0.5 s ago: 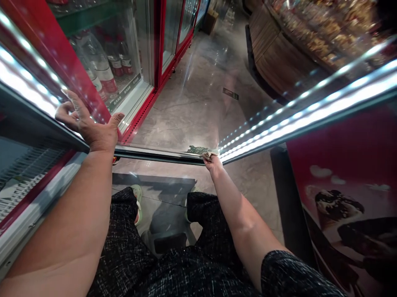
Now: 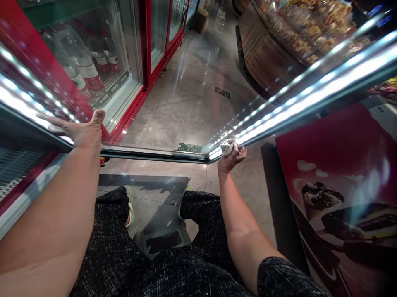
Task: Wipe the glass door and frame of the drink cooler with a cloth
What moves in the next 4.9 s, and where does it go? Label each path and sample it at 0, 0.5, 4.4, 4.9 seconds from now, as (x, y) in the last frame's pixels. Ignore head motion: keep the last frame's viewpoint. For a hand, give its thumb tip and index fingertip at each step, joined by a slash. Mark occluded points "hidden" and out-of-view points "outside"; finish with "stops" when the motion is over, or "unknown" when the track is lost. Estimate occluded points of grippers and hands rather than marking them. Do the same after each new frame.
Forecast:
beige cleaning cloth: (230, 148) (215, 153) (139, 139) (122, 140)
red-framed glass cooler door: (167, 79) (169, 81) hidden (156, 67)
right hand: (230, 151)/(234, 144) (220, 153)/(226, 152) (138, 153)/(128, 143) (131, 151)/(118, 150)

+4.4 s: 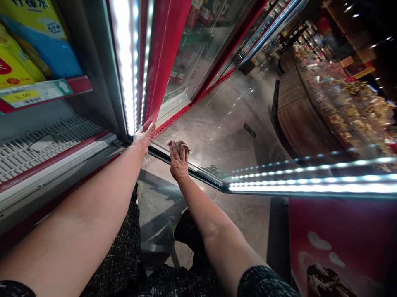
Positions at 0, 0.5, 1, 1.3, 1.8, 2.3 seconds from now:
beige cleaning cloth: (180, 148) (168, 143) (166, 147) (155, 135) (153, 136) (166, 136)
right hand: (174, 159)/(170, 147) (170, 155)/(160, 150) (167, 155)/(159, 148) (157, 148)/(149, 139) (156, 148)/(148, 140) (166, 149)/(158, 139)

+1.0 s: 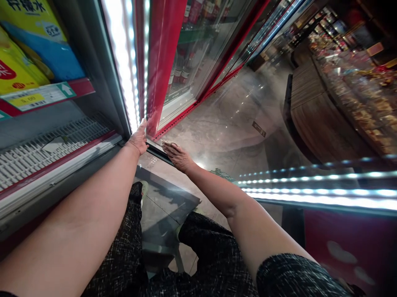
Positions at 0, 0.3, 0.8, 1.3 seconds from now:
beige cleaning cloth: (169, 148) (158, 135) (156, 136) (168, 136)
right hand: (170, 155)/(162, 148) (160, 148)/(152, 139) (158, 148)/(151, 140) (168, 150)/(160, 140)

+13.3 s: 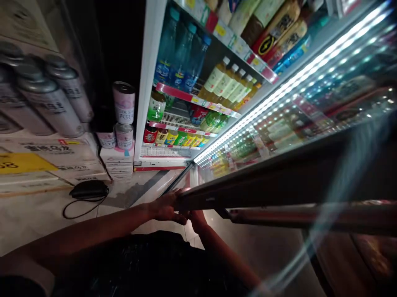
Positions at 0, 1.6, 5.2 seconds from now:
beige cleaning cloth: hidden (150, 93) (157, 151)
red-framed glass cooler door: (273, 153) (194, 65) (180, 133)
left hand: (187, 225)/(193, 191) (124, 187)/(120, 184) (147, 154)/(145, 153)
right hand: (185, 197)/(183, 201) (150, 84)/(155, 86) (158, 151)/(156, 148)

